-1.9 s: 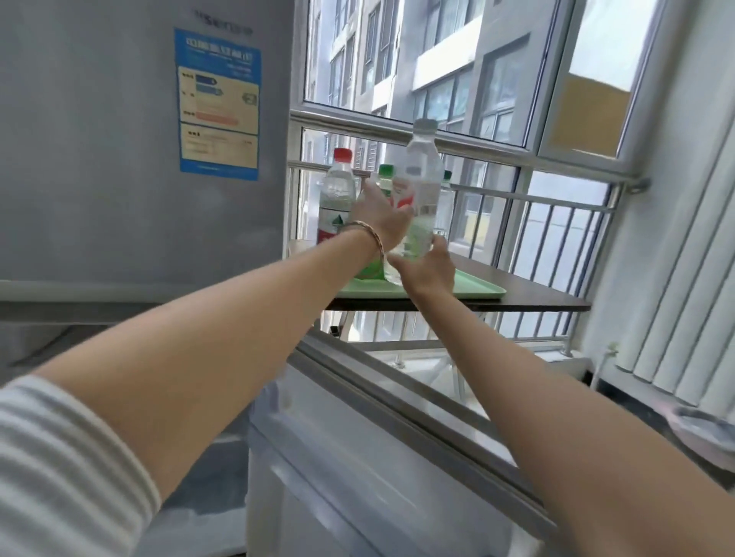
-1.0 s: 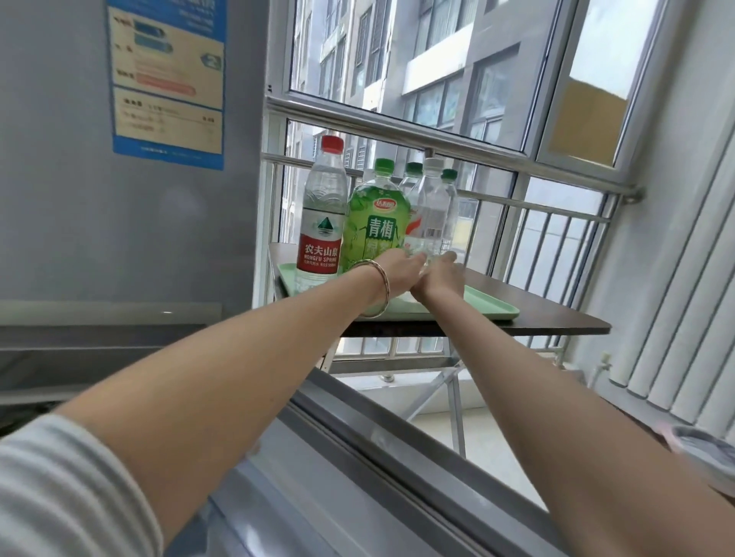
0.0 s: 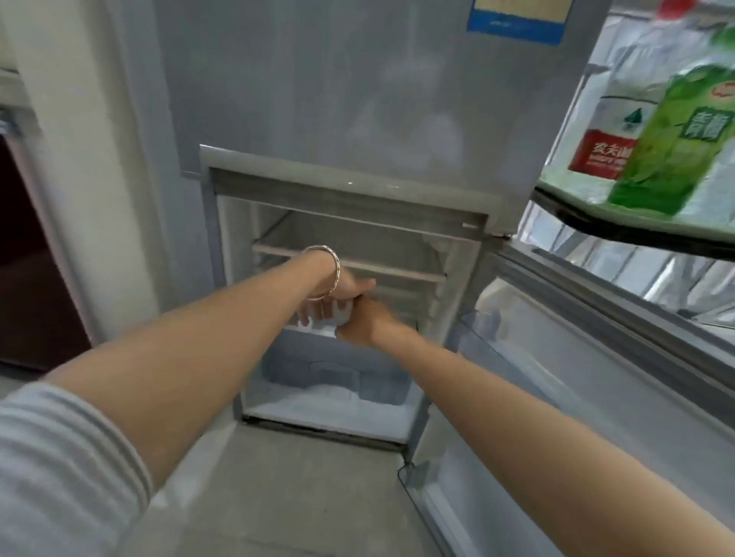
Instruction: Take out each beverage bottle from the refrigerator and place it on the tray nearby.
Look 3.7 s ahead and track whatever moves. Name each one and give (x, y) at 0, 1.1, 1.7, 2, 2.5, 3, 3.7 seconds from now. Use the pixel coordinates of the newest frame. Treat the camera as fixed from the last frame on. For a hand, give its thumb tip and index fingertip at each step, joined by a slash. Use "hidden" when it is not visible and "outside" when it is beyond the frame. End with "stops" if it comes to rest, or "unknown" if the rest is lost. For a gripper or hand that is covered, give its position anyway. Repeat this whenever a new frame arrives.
clear water bottle with white cap: hidden (314, 287) (419, 270) (655, 161) outside outside outside
left hand: (377, 285)/(340, 317) (305, 286)/(302, 297) (455, 155)/(425, 170) outside outside outside outside
right hand: (340, 331)/(346, 304) (338, 350)/(351, 312) (394, 344)/(410, 295) (534, 258)/(566, 221) outside outside outside

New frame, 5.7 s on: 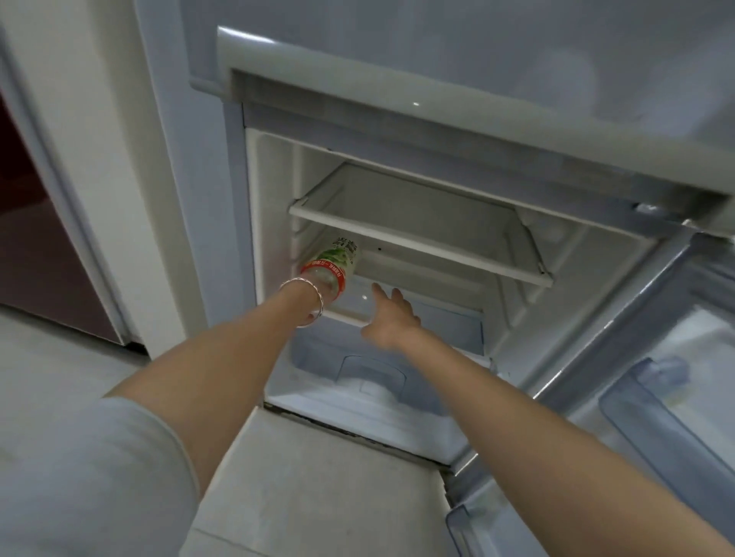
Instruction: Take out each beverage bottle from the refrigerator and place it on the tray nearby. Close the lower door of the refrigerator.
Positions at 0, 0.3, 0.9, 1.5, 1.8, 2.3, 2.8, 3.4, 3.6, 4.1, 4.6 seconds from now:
grape tea bottle with white label: hidden (333, 292) (726, 213) outside outside outside outside stops
gray lower refrigerator door: (649, 419) (649, 419) (649, 419) (649, 419) (649, 419) (649, 419) (616, 476) (579, 468) (529, 445) (384, 428) (350, 372)
right hand: (367, 330)/(376, 283) (373, 351)/(382, 281) outside/(698, 252) outside outside outside outside outside outside outside (459, 372)/(563, 229)

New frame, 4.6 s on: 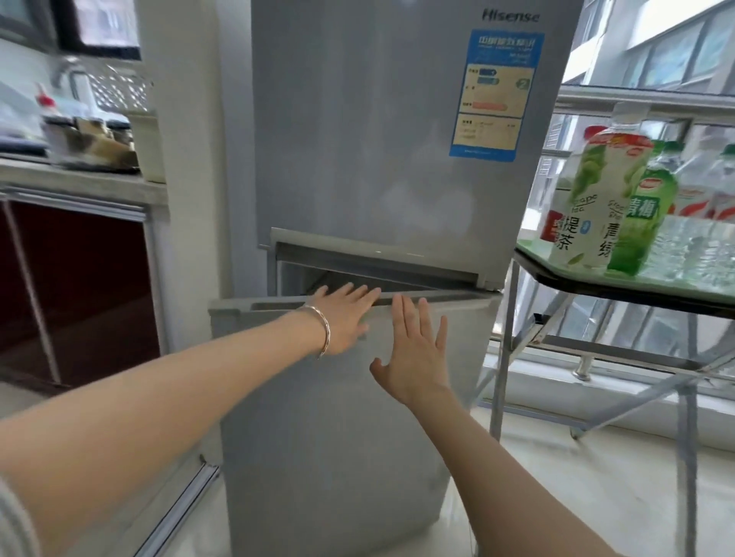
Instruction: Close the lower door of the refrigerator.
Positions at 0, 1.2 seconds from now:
gray lower refrigerator door: (345, 425) (365, 382)
left hand: (367, 322)/(377, 288) (339, 321)/(346, 265)
right hand: (373, 353)/(400, 294) (357, 333)/(380, 272)

